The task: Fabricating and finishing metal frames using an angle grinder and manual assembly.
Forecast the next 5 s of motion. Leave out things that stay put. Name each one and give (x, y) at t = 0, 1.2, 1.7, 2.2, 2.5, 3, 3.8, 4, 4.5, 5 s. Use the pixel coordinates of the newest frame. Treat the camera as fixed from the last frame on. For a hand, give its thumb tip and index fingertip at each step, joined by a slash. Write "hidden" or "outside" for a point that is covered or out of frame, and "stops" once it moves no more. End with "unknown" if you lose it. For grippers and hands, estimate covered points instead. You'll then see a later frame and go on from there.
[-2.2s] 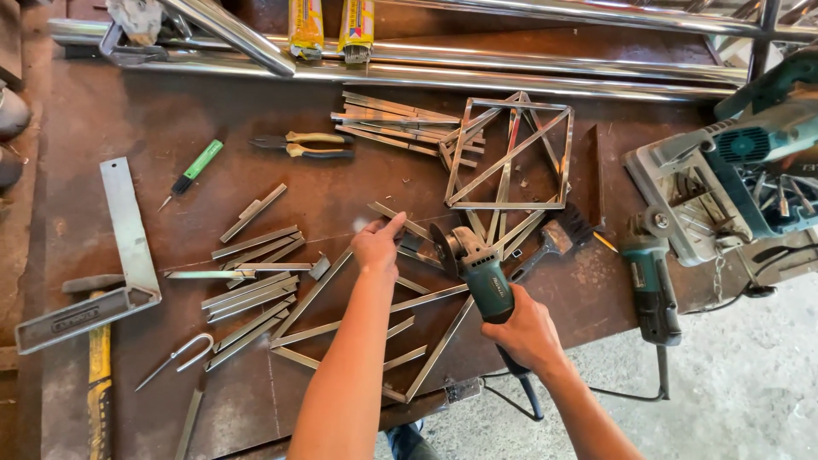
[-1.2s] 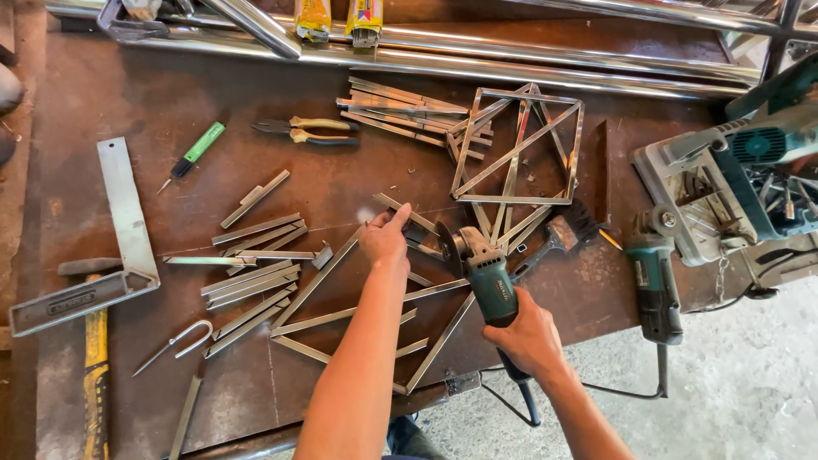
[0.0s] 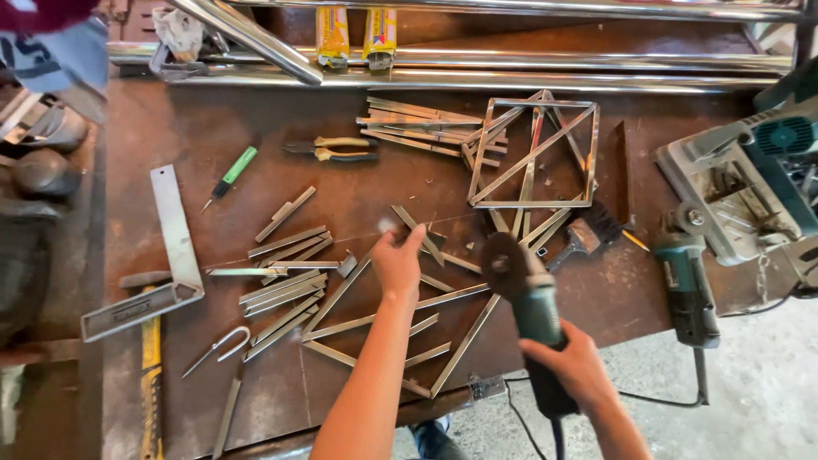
teal angle grinder with large cutting disc: (534, 313) hidden (588, 284) (584, 302) (595, 310) (610, 303) stops
short square steel tube: (418, 235) hidden hidden (389, 285) (371, 276) (366, 277) (371, 280) stops
short square steel tube: (435, 282) (435, 282) (435, 282) (435, 282) (435, 282) (435, 282) (408, 264) stops

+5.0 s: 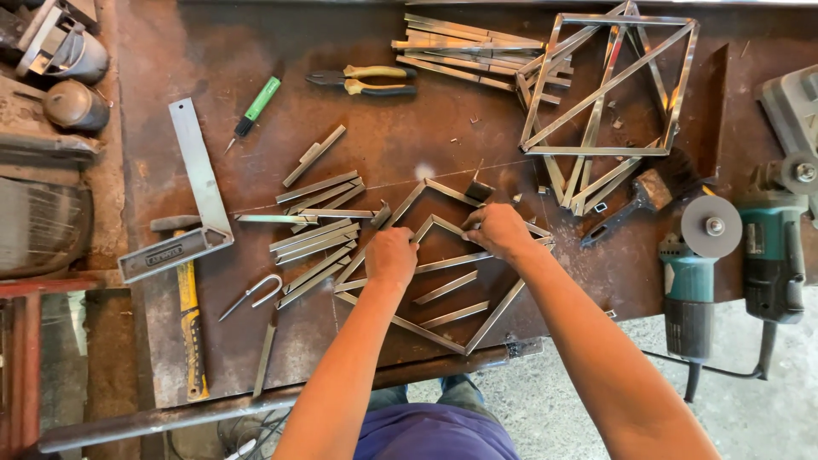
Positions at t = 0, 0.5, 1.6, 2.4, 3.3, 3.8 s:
short square steel tube: (414, 240) (411, 251) (410, 239) (410, 236) (412, 238) (415, 260)
short square steel tube: (456, 230) (464, 240) (448, 225) (449, 223) (454, 226) (470, 248)
left hand: (414, 248)/(410, 240) (316, 350)/(302, 346) (419, 234)/(413, 225) (416, 232)/(413, 226) (423, 234)/(420, 232) (328, 371)/(311, 359)
right hand: (469, 237)/(465, 232) (535, 378)/(532, 375) (458, 239)/(456, 225) (460, 239)/(456, 226) (462, 240)/(462, 228) (647, 330)/(655, 319)

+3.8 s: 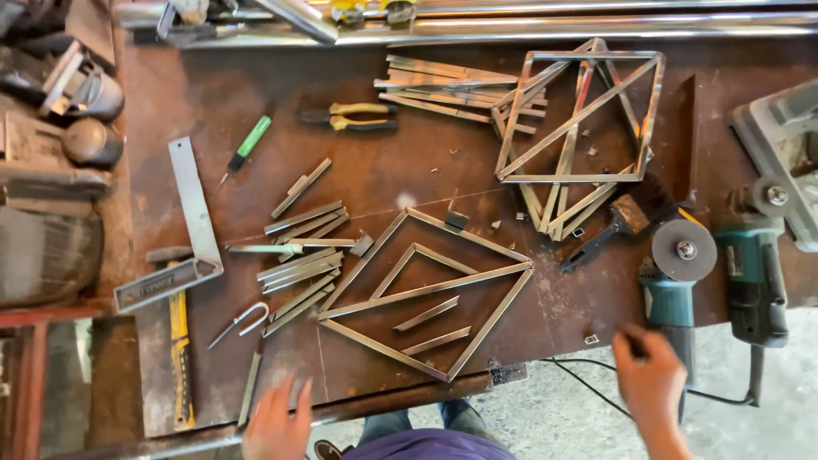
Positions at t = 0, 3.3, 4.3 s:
square steel tube with cut marks: (302, 295) hidden (500, 341)
left hand: (305, 387)/(289, 375) (300, 326)/(302, 327) (493, 352)/(491, 346)
right hand: (620, 343)/(627, 331) (560, 435)/(557, 422) (670, 366)/(703, 348)

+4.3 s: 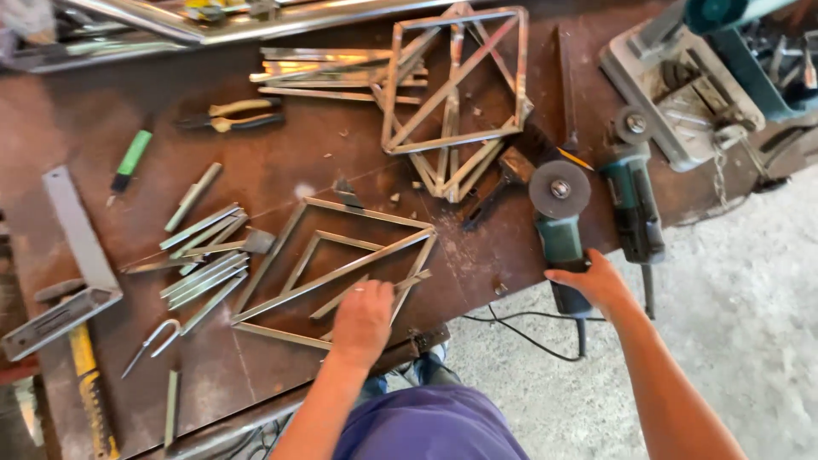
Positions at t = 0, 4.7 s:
square steel tube with cut marks: (399, 286) (445, 328)
left hand: (391, 296)/(387, 290) (441, 348)/(434, 339)
right hand: (544, 275)/(574, 257) outside

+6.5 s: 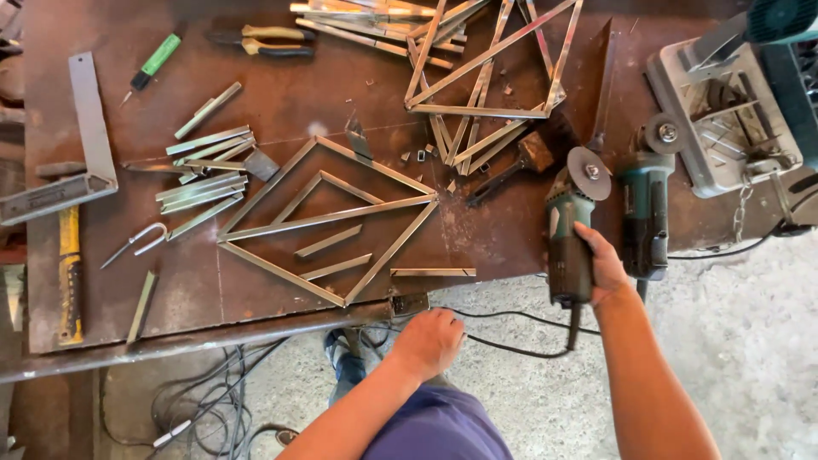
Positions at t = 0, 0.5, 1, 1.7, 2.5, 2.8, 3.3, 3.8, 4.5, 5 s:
teal angle grinder with large cutting disc: (571, 230) (537, 264) (567, 309) (545, 341) (533, 342) (528, 341) stops
left hand: (460, 335)/(454, 336) (511, 348)/(502, 350) (423, 283)/(422, 282) (436, 289)/(439, 277) (437, 292)/(441, 281) (437, 290)/(442, 282) stops
right hand: (578, 230)/(557, 234) (539, 273)/(513, 279) (537, 336)/(567, 325) (532, 375)/(561, 352) (518, 376)/(547, 353) (517, 372)/(545, 349) (513, 371)/(542, 351) (517, 373)/(546, 351) (513, 370)/(546, 355) (514, 366)/(548, 356)

